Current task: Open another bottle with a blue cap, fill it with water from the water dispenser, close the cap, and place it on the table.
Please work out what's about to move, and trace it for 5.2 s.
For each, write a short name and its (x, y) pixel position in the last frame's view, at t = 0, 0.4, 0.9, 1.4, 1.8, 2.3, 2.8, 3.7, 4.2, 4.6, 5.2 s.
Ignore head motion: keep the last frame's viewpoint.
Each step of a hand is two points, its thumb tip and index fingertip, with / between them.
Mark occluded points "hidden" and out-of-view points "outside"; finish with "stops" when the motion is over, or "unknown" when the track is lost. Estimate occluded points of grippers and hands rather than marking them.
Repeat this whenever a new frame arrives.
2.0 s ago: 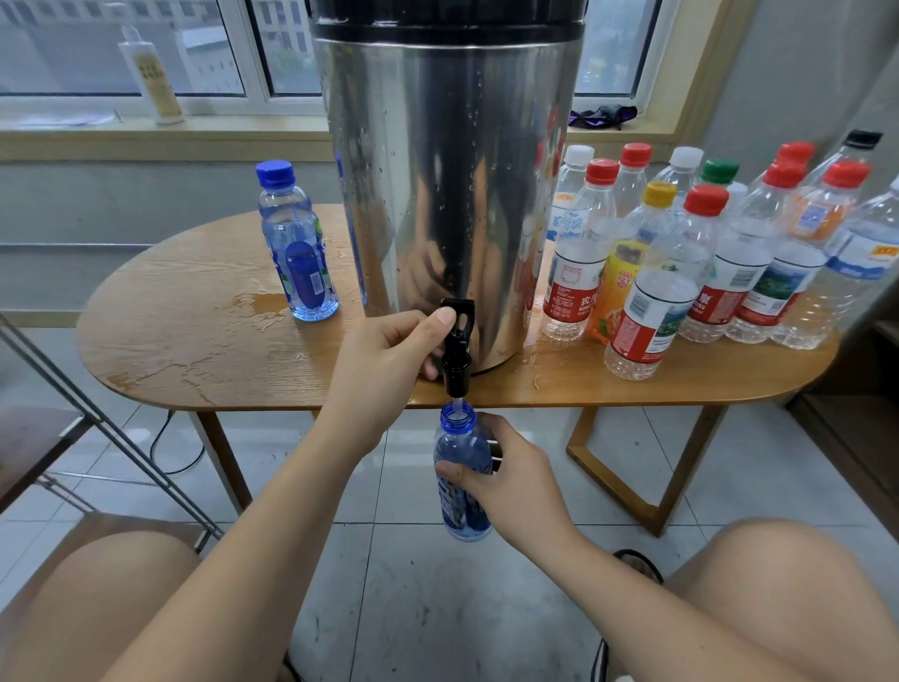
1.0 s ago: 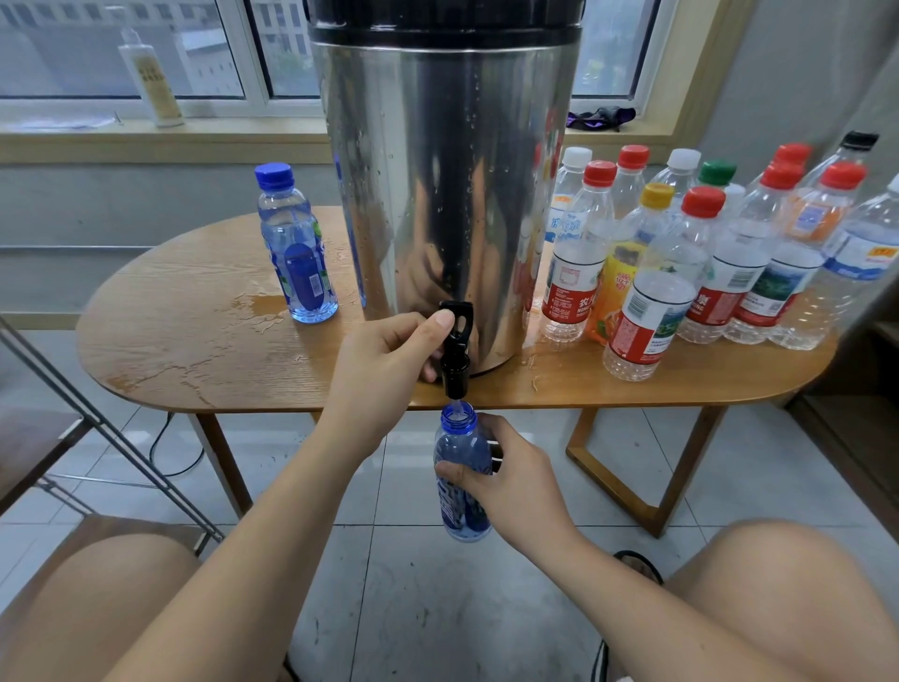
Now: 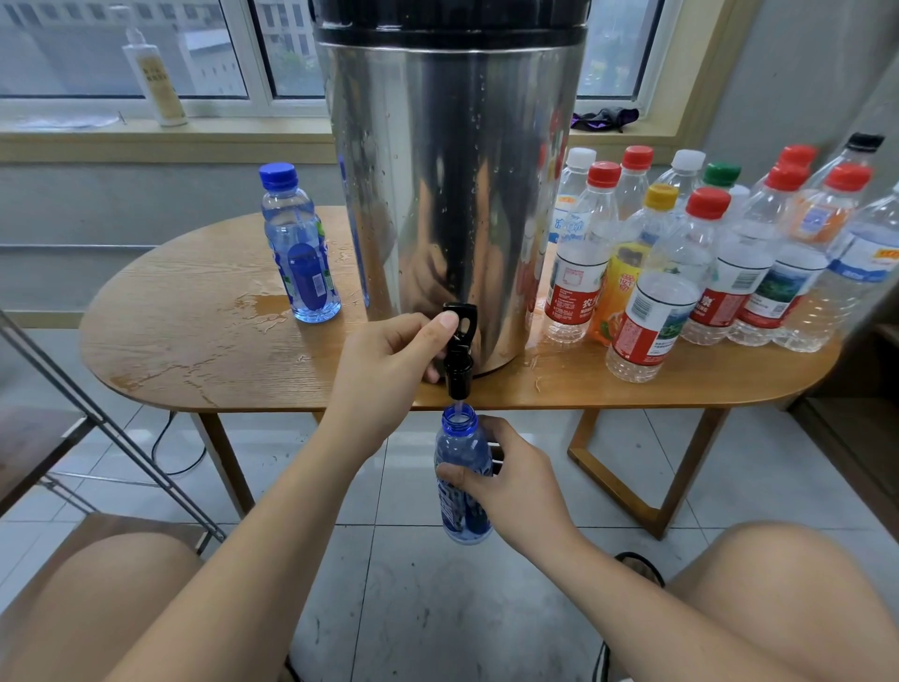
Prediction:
blue plastic drink bottle: (464, 475) (464, 475) (464, 475) (464, 476) (463, 476) (465, 477) (464, 478) (452, 491) (450, 503) stops
blue bottle cap: hidden hidden hidden hidden hidden hidden (393, 392) (411, 407) (432, 440) (438, 449) (438, 449)
left hand: (447, 313)/(448, 361) (449, 313)/(454, 359) (449, 311)/(453, 358) (449, 311)/(455, 360) (450, 311)/(458, 357) (449, 312)/(453, 358) (431, 338)/(442, 341) (420, 417)/(421, 399) (459, 465)/(429, 438) (426, 461)/(467, 429) (433, 453)/(461, 422)
right hand: (442, 464)/(466, 418) (443, 464)/(468, 419) (443, 464)/(468, 419) (442, 464)/(467, 418) (443, 465)/(467, 418) (443, 466)/(467, 417) (440, 470)/(465, 419) (429, 487)/(453, 434) (429, 503)/(443, 451) (428, 499)/(447, 441) (428, 498)/(445, 439)

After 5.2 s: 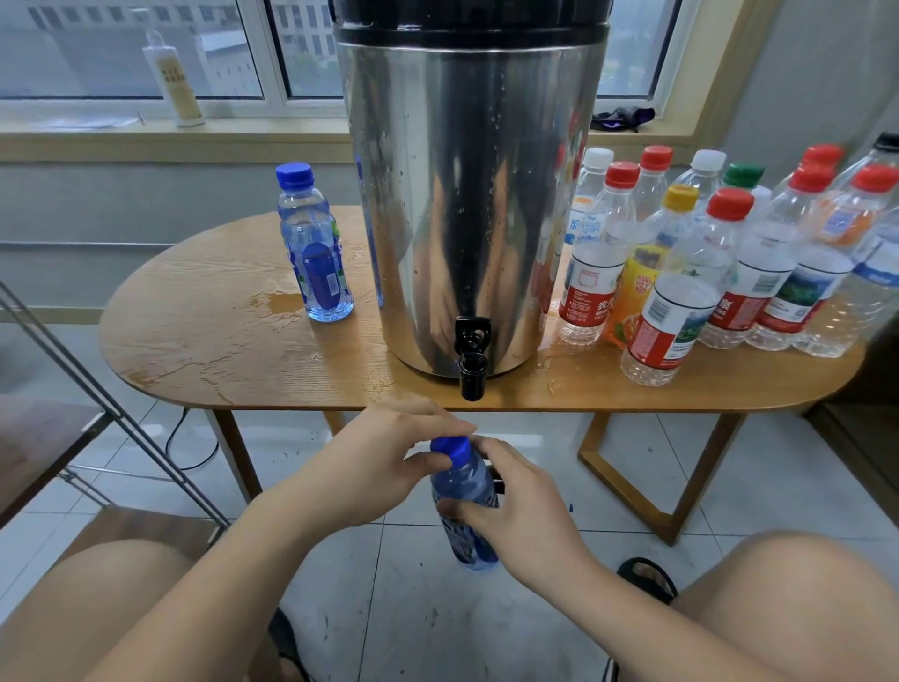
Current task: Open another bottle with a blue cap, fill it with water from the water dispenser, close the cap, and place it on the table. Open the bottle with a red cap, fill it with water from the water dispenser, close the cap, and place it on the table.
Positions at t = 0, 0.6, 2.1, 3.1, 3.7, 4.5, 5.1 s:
blue plastic drink bottle: (465, 505) (473, 494) (419, 426) (322, 268) stops
blue bottle cap: (451, 450) (455, 440) (427, 341) (305, 195) stops
clear bottle with red and white label: (681, 298) (681, 298) (681, 298) (681, 298) (681, 298) (545, 398) (450, 519)
red bottle cap: (730, 204) (730, 204) (730, 204) (730, 204) (730, 204) (584, 307) (506, 468)
left hand: (445, 455)/(474, 424) (465, 447)/(468, 421) (425, 467)/(415, 410) (348, 305)/(304, 271) (373, 372)/(361, 348) (443, 443)/(441, 417) (460, 547)/(448, 492)
right hand: (440, 499)/(457, 441) (442, 496)/(460, 436) (471, 462)/(482, 415) (568, 390)/(578, 375) (665, 326)/(731, 310) (511, 462)/(540, 405) (488, 482)/(498, 435)

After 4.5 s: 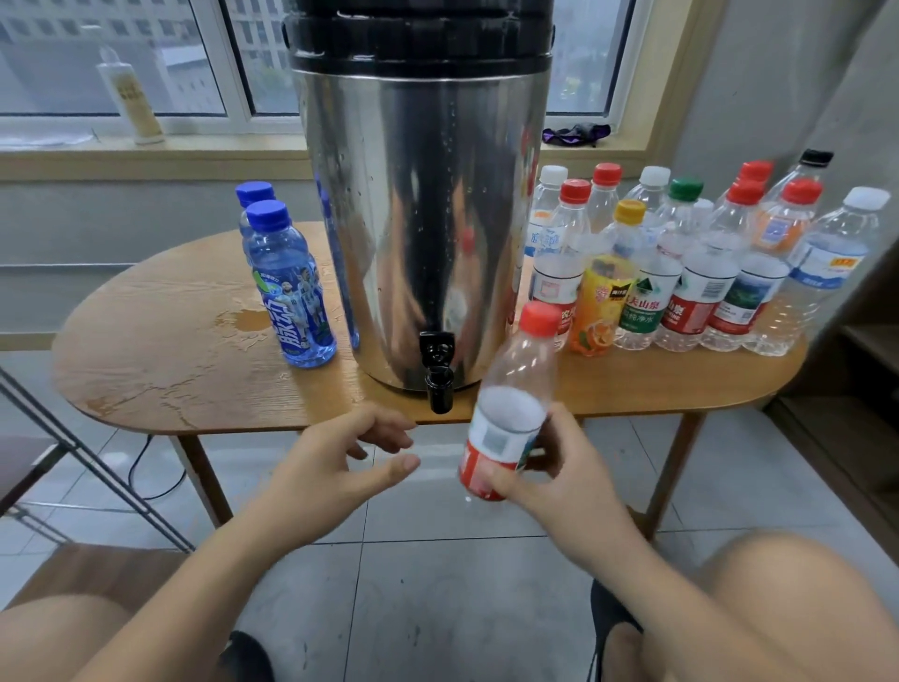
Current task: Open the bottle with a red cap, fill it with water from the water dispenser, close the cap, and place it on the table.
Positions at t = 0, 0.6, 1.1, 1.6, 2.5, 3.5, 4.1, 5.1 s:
clear bottle with red and white label: (508, 408) (421, 534) (435, 523) (431, 519) (421, 515) (420, 517) (423, 504) (428, 501)
red bottle cap: (539, 319) (472, 480) (477, 469) (468, 469) (463, 481) (464, 313) (460, 339) (467, 354)
left hand: (412, 457)/(411, 431) (434, 561)/(420, 506) (455, 560)/(432, 497) (441, 549)/(432, 488) (421, 553)/(420, 485) (437, 533)/(426, 467) (435, 519)/(427, 455) (440, 516)/(430, 452)
right hand: (479, 473)/(507, 414) (459, 494)/(467, 447) (457, 463)/(475, 471) (445, 479)/(464, 470) (462, 497)/(447, 457) (460, 323)/(457, 310) (456, 349)/(458, 332) (461, 364)/(462, 342)

